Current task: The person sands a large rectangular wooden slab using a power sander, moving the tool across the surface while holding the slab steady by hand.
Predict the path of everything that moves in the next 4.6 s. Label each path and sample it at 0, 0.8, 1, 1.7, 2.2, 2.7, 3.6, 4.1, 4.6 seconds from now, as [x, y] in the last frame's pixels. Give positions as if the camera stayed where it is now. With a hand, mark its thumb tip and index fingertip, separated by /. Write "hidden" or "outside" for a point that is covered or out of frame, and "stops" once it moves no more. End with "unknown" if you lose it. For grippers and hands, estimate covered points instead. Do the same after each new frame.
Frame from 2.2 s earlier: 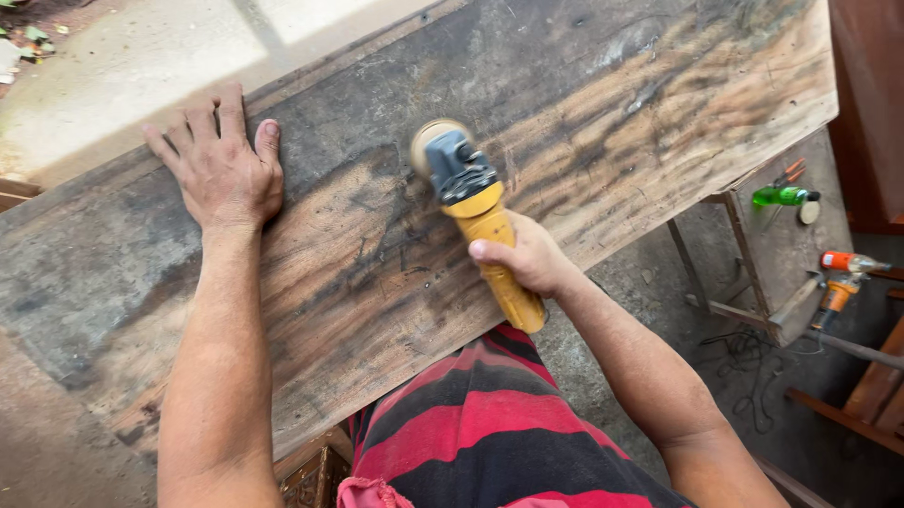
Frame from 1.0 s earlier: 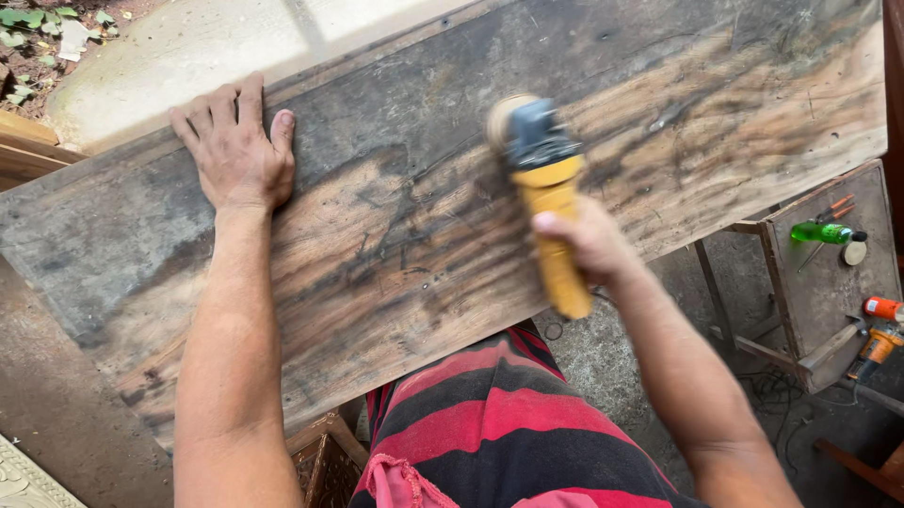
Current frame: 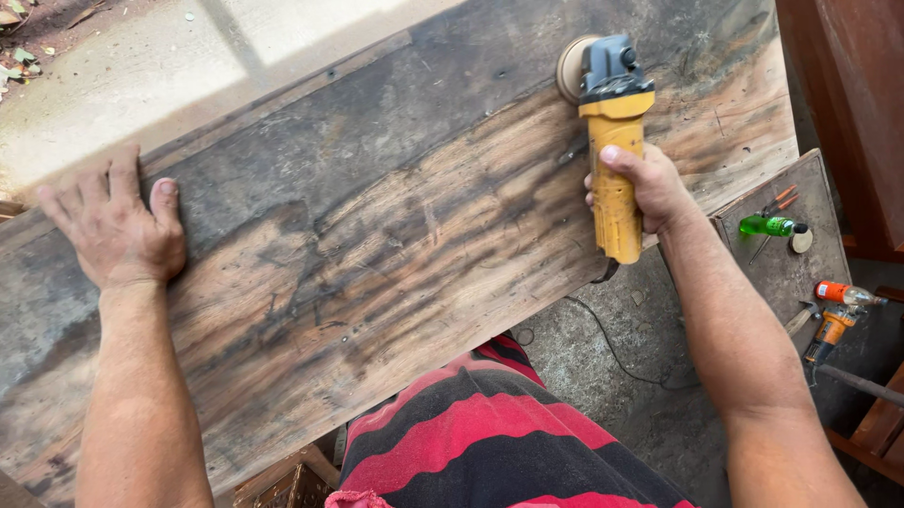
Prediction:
yellow angle grinder with sanding disc: [616, 144] [579, 161] [672, 116] [563, 191] [771, 124] [606, 205] [624, 165] [609, 147] [222, 349]
right hand: [607, 152]/[599, 155] [578, 176]/[568, 176] [658, 127]/[648, 129] [563, 218]/[555, 200] [753, 124]/[726, 131] [601, 226]/[592, 213] [629, 176]/[613, 173] [618, 172]/[591, 155] [227, 394]/[228, 358]

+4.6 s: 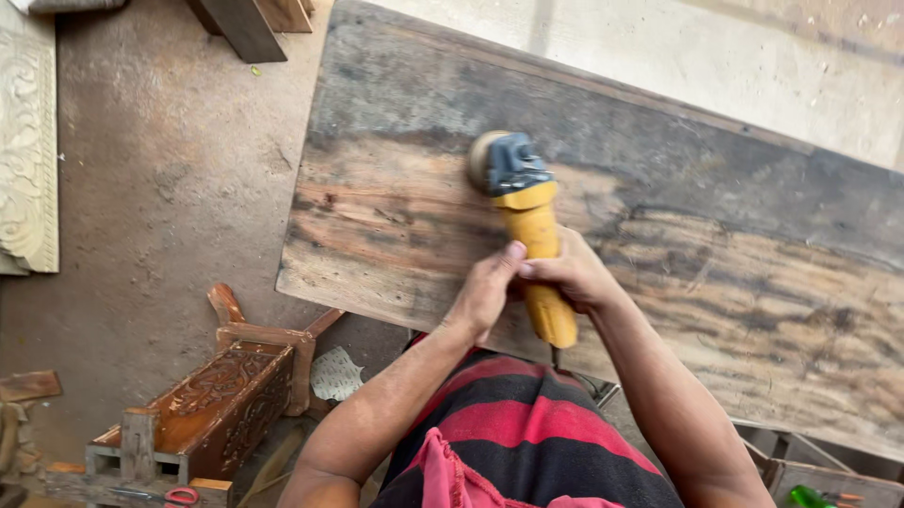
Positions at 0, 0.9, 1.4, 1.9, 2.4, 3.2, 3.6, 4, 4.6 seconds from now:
yellow angle grinder with sanding disc: [530, 233] [533, 230] [336, 203] [447, 200] [596, 218] [321, 135] [306, 181] [322, 110] [387, 122]
left hand: [520, 246]/[538, 244] [514, 215]/[531, 265] [325, 202]/[382, 216] [436, 196]/[483, 215] [587, 202]/[583, 257] [305, 137]/[365, 155] [290, 171]/[346, 197] [303, 103]/[363, 148] [371, 106]/[419, 149]
right hand: [525, 267]/[516, 241] [529, 259]/[526, 238] [330, 234]/[341, 210] [441, 231]/[445, 206] [584, 236]/[579, 223] [304, 171]/[331, 152] [288, 200]/[308, 180] [287, 131]/[316, 123] [357, 138]/[380, 130]

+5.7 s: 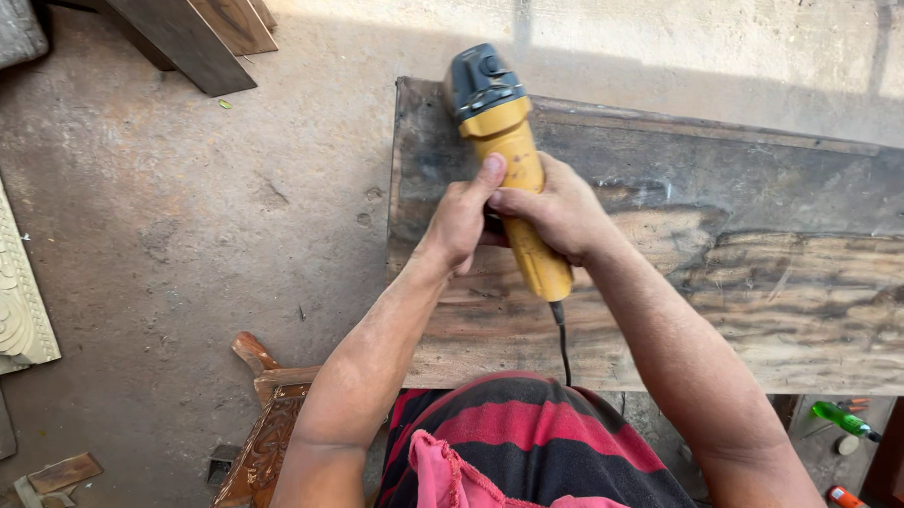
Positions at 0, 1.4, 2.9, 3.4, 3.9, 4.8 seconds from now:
yellow angle grinder with sanding disc: [510, 167] [502, 177] [525, 183] [636, 187] [829, 188] [801, 243]
left hand: [491, 155]/[527, 177] [489, 174]/[517, 198] [516, 182]/[522, 210] [631, 177]/[624, 221] [836, 174]/[771, 214] [696, 277]/[733, 225]
right hand: [496, 198]/[501, 173] [495, 209]/[495, 183] [525, 215]/[517, 189] [627, 209]/[620, 190] [820, 198]/[807, 187] [806, 263]/[767, 235]

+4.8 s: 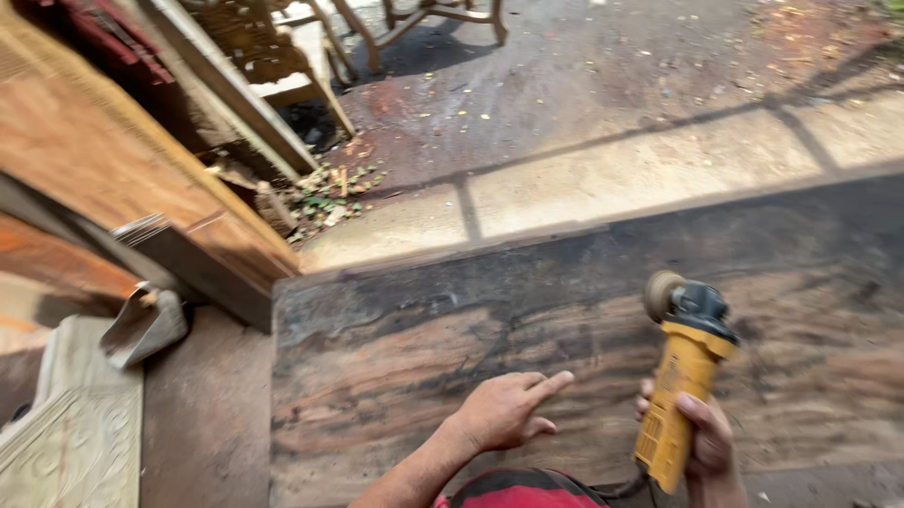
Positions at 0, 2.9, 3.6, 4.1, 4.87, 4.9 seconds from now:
yellow angle grinder with sanding disc: [684, 378] [774, 463] outside outside outside outside
left hand: [552, 432]/[569, 374] [307, 443]/[318, 435] [420, 389]/[387, 370] [562, 363]/[541, 315] outside outside
right hand: [688, 401]/[657, 375] [700, 494]/[672, 476] outside outside outside outside

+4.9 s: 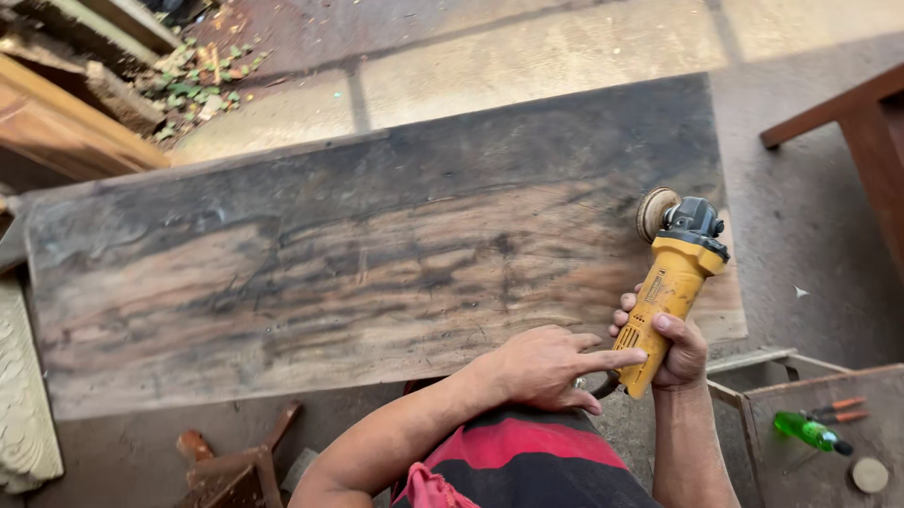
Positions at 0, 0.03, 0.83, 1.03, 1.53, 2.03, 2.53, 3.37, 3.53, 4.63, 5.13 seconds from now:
yellow angle grinder with sanding disc: [670, 292] [664, 285] [409, 199] [371, 197] [489, 181] [643, 157] [701, 140] [493, 164] [534, 159] [645, 184] [444, 277]
left hand: [593, 413]/[637, 349] [596, 412]/[643, 351] [282, 147]/[266, 128] [282, 150]/[277, 163] [285, 153]/[284, 171] [281, 183]/[275, 198] [285, 161]/[280, 179] [280, 147]/[282, 178] [279, 155]/[283, 180] [282, 165]/[289, 176] [330, 315]/[310, 281]
right hand: [658, 319]/[639, 286] [653, 312]/[633, 279] [389, 229]/[405, 209] [350, 225]/[367, 206] [471, 202]/[484, 191] [624, 175]/[631, 168] [692, 142]/[680, 154] [473, 178]/[485, 175] [517, 172]/[527, 170] [635, 195]/[626, 191] [432, 309]/[441, 287]

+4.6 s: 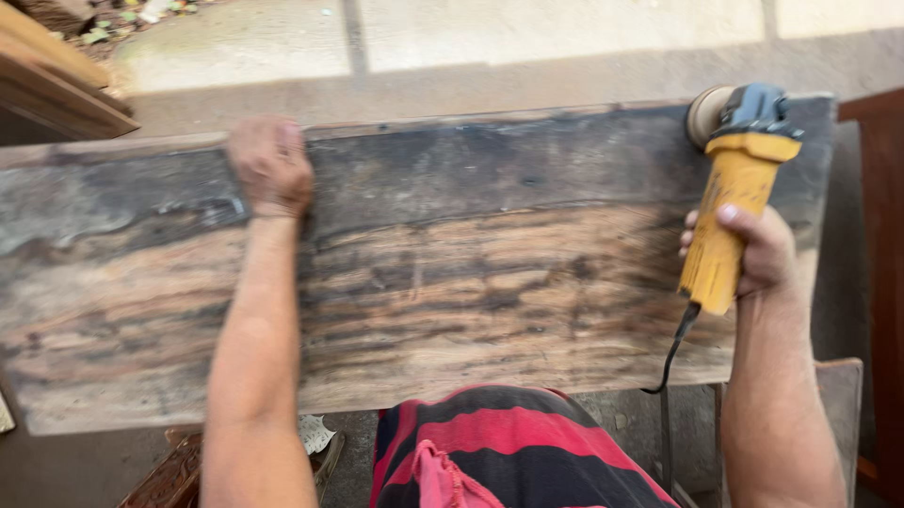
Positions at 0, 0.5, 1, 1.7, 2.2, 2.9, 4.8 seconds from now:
yellow angle grinder with sanding disc: [734, 195] [505, 290] [595, 359] [556, 372] [656, 354] [668, 327] [743, 335]
left hand: [286, 120]/[290, 131] [355, 309]/[329, 270] [355, 312]/[321, 270] [369, 237]/[322, 183] [361, 229]/[319, 178] [364, 228]/[323, 180] unknown
right hand: [727, 211]/[703, 193] [496, 331]/[496, 297] [583, 399]/[575, 361] [540, 390]/[535, 372] [646, 359]/[633, 350] [662, 339]/[648, 320] [745, 345]/[720, 331]

